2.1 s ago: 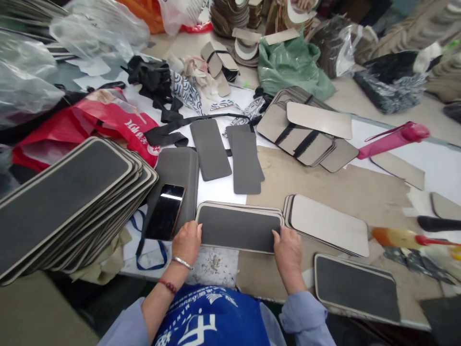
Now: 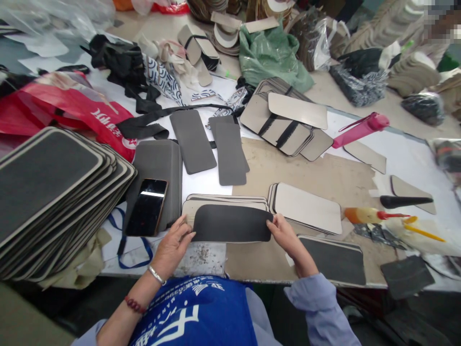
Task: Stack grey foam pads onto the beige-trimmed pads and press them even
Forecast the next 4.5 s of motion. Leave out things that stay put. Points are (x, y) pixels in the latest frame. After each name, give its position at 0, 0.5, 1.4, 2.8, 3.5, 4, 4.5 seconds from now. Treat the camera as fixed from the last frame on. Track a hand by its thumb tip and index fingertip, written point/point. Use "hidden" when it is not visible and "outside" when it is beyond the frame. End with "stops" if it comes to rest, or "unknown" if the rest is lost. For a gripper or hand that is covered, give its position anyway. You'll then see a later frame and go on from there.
left hand: (193, 233)/(192, 236) (193, 232)/(189, 237) (192, 218)/(182, 224) (187, 212)/(185, 220) (190, 209)/(187, 216) (192, 208)/(189, 214) (191, 212)/(190, 218)

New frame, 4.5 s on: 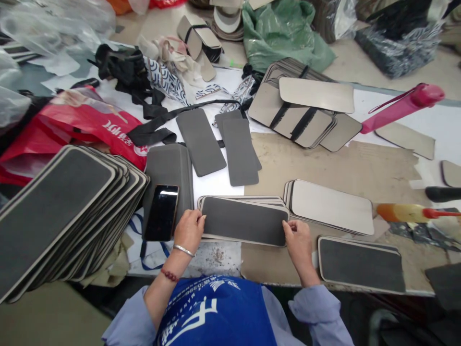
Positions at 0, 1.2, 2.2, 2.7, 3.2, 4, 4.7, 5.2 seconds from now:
grey foam pad: (244, 221) (240, 223) (239, 224) (241, 225) (242, 226) (236, 228) (231, 220) (234, 220)
left hand: (202, 216)/(202, 222) (201, 224)/(200, 230) (200, 225)/(199, 231) (201, 224)/(199, 232) (202, 224)/(199, 231) (193, 231)/(197, 228) (260, 247)/(259, 223) (257, 244)/(258, 224)

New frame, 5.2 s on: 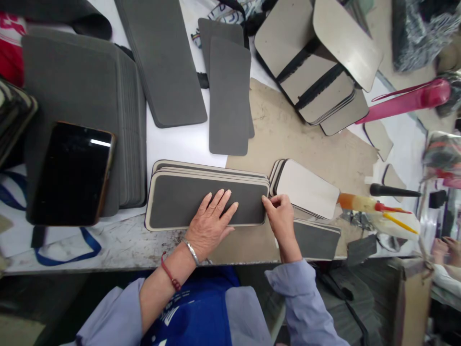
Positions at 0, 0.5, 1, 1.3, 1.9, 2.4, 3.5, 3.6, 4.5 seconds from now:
grey foam pad: (210, 202) (210, 202) (213, 200) (215, 197) (214, 197) (217, 195) (224, 196) stops
small stack of grey-topped beige-trimmed pads: (316, 240) (316, 240) (316, 240) (316, 240) (316, 240) (316, 240) (316, 240) (316, 240) (295, 237)
left hand: (232, 227)/(237, 205) (231, 225)/(238, 205) (232, 225)/(239, 204) (233, 222)/(239, 202) (232, 218)/(235, 197) (211, 206)/(199, 179) (207, 214)/(208, 191) (207, 213)/(208, 190) (290, 246)/(279, 236)
right hand: (265, 197)/(271, 203) (273, 203)/(269, 202) (269, 204)/(270, 206) (271, 199)/(270, 204) (238, 197)/(249, 176) (238, 195)/(249, 175) (266, 203)/(270, 192) (267, 205)/(269, 194) (338, 250)/(334, 245)

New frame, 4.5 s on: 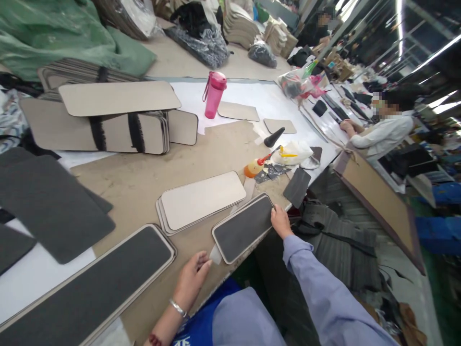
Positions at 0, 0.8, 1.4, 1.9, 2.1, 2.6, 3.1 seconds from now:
stack of beige-trimmed pads: (84, 295) (84, 295) (84, 295) (84, 295) (100, 295) (106, 299) (116, 287)
small stack of grey-topped beige-trimmed pads: (244, 229) (250, 237) (102, 298) (123, 282) (124, 283) (129, 293) (132, 285)
left hand: (209, 261)/(207, 256) (203, 260)/(211, 258) outside outside outside outside outside

